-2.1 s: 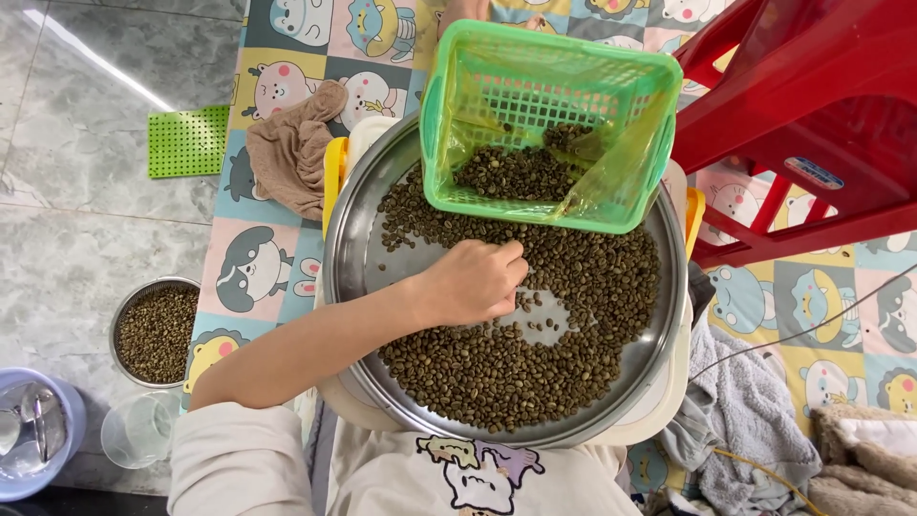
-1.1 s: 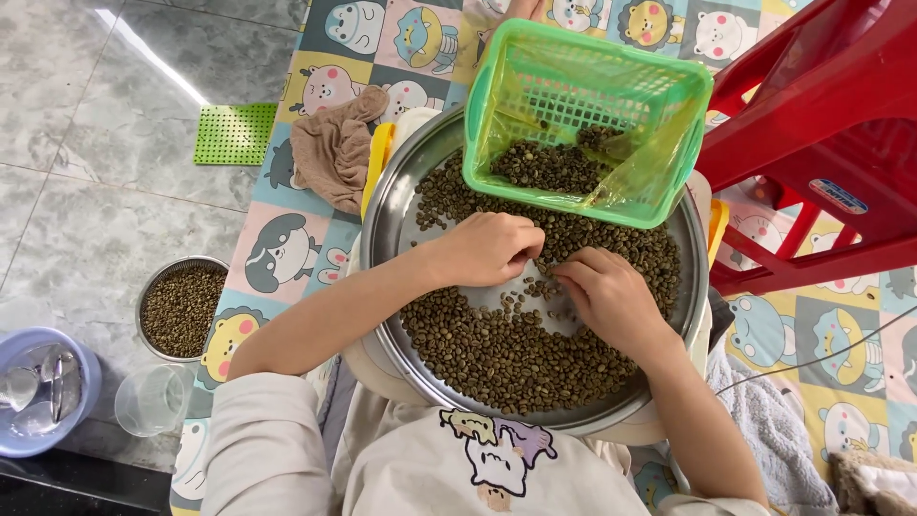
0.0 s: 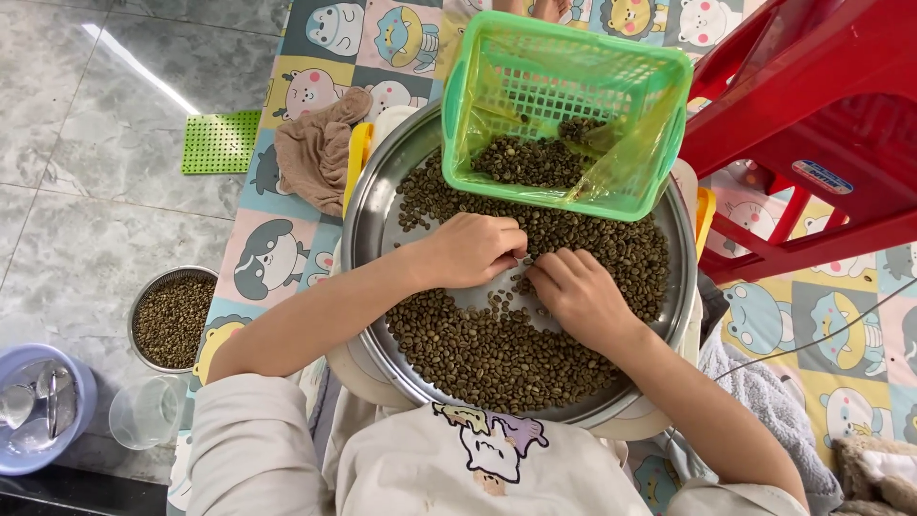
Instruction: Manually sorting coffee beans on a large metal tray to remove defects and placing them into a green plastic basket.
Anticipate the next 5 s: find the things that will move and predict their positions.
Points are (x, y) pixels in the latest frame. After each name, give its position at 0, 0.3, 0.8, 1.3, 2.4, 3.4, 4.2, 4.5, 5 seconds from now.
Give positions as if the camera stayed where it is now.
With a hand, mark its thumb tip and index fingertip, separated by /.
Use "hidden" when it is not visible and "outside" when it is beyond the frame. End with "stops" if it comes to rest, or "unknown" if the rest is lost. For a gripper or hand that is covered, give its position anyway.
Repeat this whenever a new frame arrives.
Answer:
left hand: (514, 257)/(513, 256) (515, 254)/(515, 253) (513, 253)/(520, 251) (414, 288)/(413, 305) (359, 382)/(361, 384) (524, 244)/(525, 243) (512, 241)/(528, 232) (514, 240)/(531, 226) (508, 235)/(522, 227)
right hand: (536, 272)/(537, 274) (551, 278)/(549, 279) (601, 455)/(591, 438) (534, 512)/(534, 494) (612, 482)/(614, 485) (551, 255)/(549, 252) (549, 254)/(547, 251) stops

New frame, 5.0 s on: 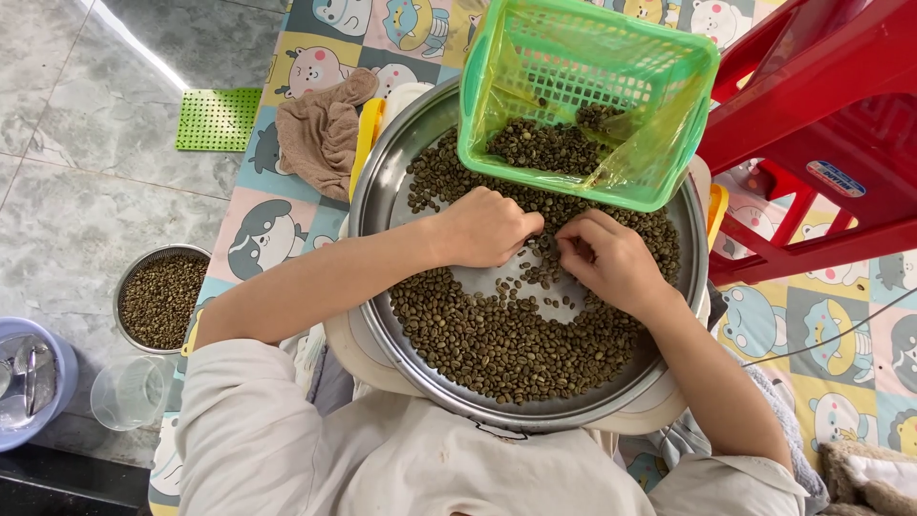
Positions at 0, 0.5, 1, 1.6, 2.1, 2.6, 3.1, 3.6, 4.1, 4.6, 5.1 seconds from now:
left hand: (519, 228)/(533, 221) (523, 232)/(530, 228) (521, 245)/(525, 249) (523, 242)/(536, 243) (531, 246)/(524, 245) (524, 247)/(526, 240) (506, 199)/(512, 194) (521, 226)/(528, 233) (515, 234)/(517, 232) (515, 235)/(523, 231) (521, 239)/(521, 230)

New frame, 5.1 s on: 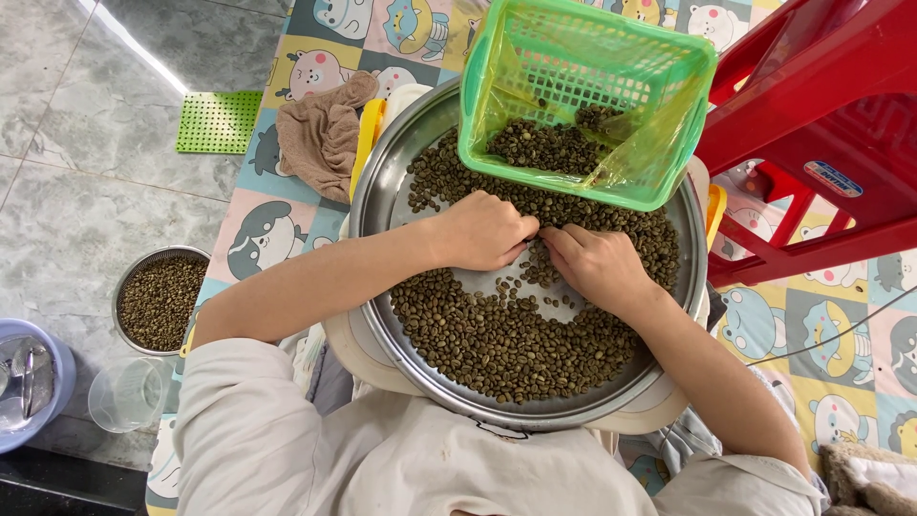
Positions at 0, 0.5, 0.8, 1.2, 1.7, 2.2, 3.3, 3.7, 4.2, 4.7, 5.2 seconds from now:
left hand: (520, 240)/(519, 232) (523, 237)/(521, 230) (520, 234)/(525, 223) (514, 211)/(515, 230) (531, 225)/(505, 244) (541, 210)/(546, 232) (529, 235)/(515, 240) (531, 233)/(515, 240) (525, 242)/(522, 237) (530, 235)/(530, 224) (582, 116)/(582, 87)
right hand: (555, 242)/(549, 232) (553, 242)/(552, 232) (553, 235)/(555, 231) (578, 242)/(562, 244) (553, 242)/(544, 233) (547, 240)/(553, 241) (559, 239)/(549, 231) (556, 248)/(549, 240) (554, 247)/(555, 244) (551, 237)/(553, 234) (600, 123)/(602, 110)

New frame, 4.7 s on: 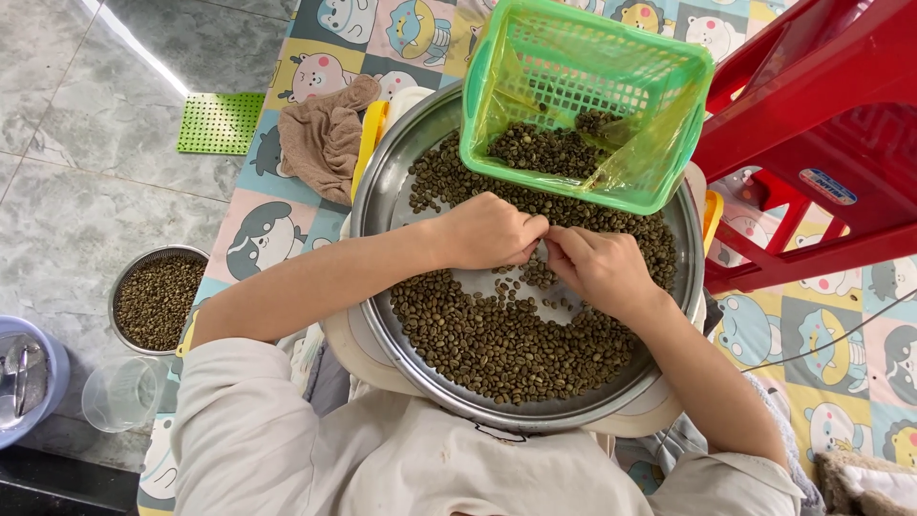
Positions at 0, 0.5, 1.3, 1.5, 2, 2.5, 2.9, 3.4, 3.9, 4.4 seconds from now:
left hand: (532, 238)/(532, 227) (585, 122)/(585, 93) (526, 223)/(526, 221) (506, 247)/(500, 243) (496, 245)/(489, 244) (522, 169)/(530, 166) (514, 228)/(515, 235) (493, 240)/(490, 256) (488, 244)/(485, 259) (488, 243)/(494, 248)
right hand: (553, 241)/(554, 237) (602, 129)/(604, 116) (542, 221)/(540, 223) (523, 241)/(524, 243) (539, 247)/(540, 242) (526, 249)/(528, 244) (527, 241)/(535, 236) (534, 243)/(532, 251) (525, 254)/(525, 252) (526, 267)/(527, 262)

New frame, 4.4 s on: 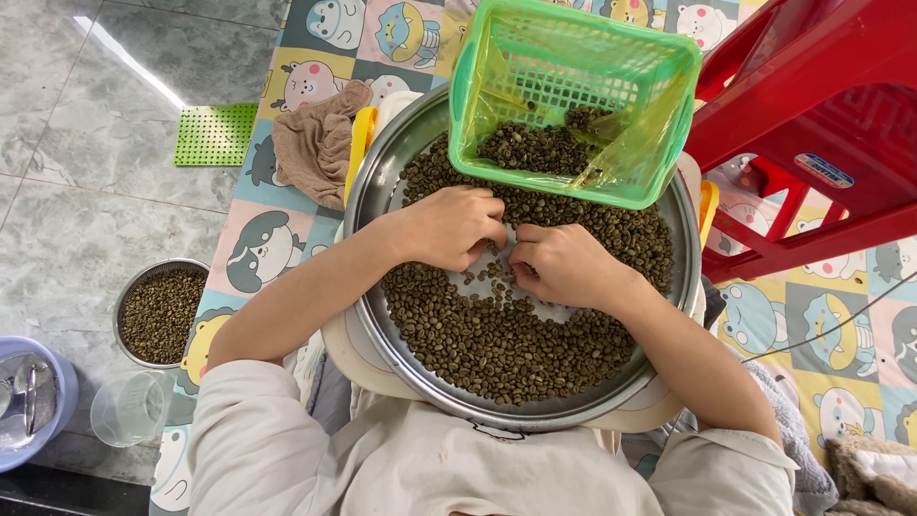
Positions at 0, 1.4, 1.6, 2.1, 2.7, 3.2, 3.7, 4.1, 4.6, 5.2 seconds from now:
left hand: (479, 243)/(485, 247) (481, 247)/(498, 251) (492, 253)/(496, 253) (518, 240)/(508, 244) (500, 171)/(508, 171) (520, 225)/(516, 227) (523, 233)/(504, 234) (524, 226)/(511, 226) (512, 227)/(496, 231) (522, 220)/(507, 221)
right hand: (518, 265)/(518, 260) (595, 145)/(585, 128) (574, 163)/(562, 154) (537, 235)/(535, 233) (528, 232)/(537, 233) (585, 169)/(579, 165) (545, 230)/(540, 228) (536, 250)/(538, 245) (536, 248)/(540, 238) (604, 166)/(590, 159)

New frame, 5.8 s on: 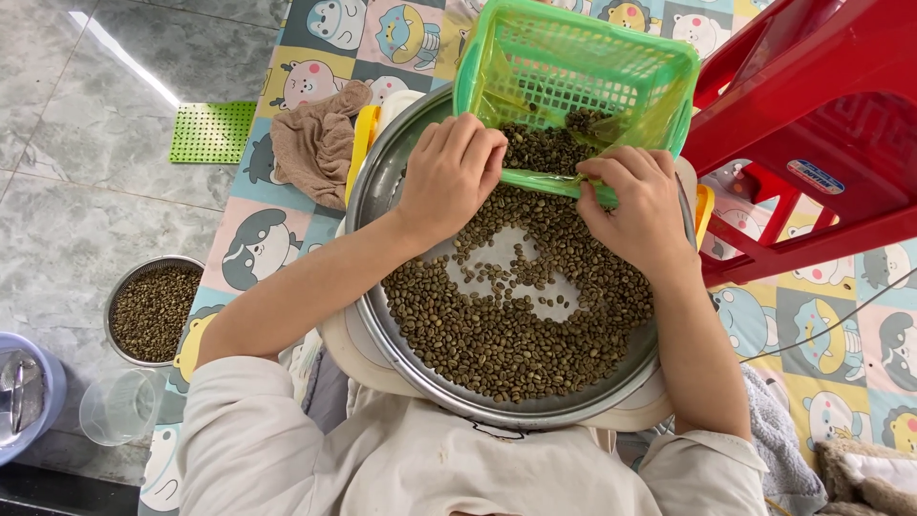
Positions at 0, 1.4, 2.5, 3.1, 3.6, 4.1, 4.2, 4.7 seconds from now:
left hand: (504, 141)/(498, 144) (537, 239)/(520, 243) (525, 231)/(522, 229) (505, 157)/(506, 164) (517, 172)/(528, 179) (526, 256)/(524, 260) (527, 259)/(525, 261) (526, 265)/(520, 265)
right hand: (590, 174)/(581, 171) (566, 246)/(563, 244) (564, 219)/(566, 216) (563, 253)/(559, 253) (557, 259)/(563, 256) (558, 267)/(572, 256) (558, 264)/(572, 253) (559, 256)/(569, 255)

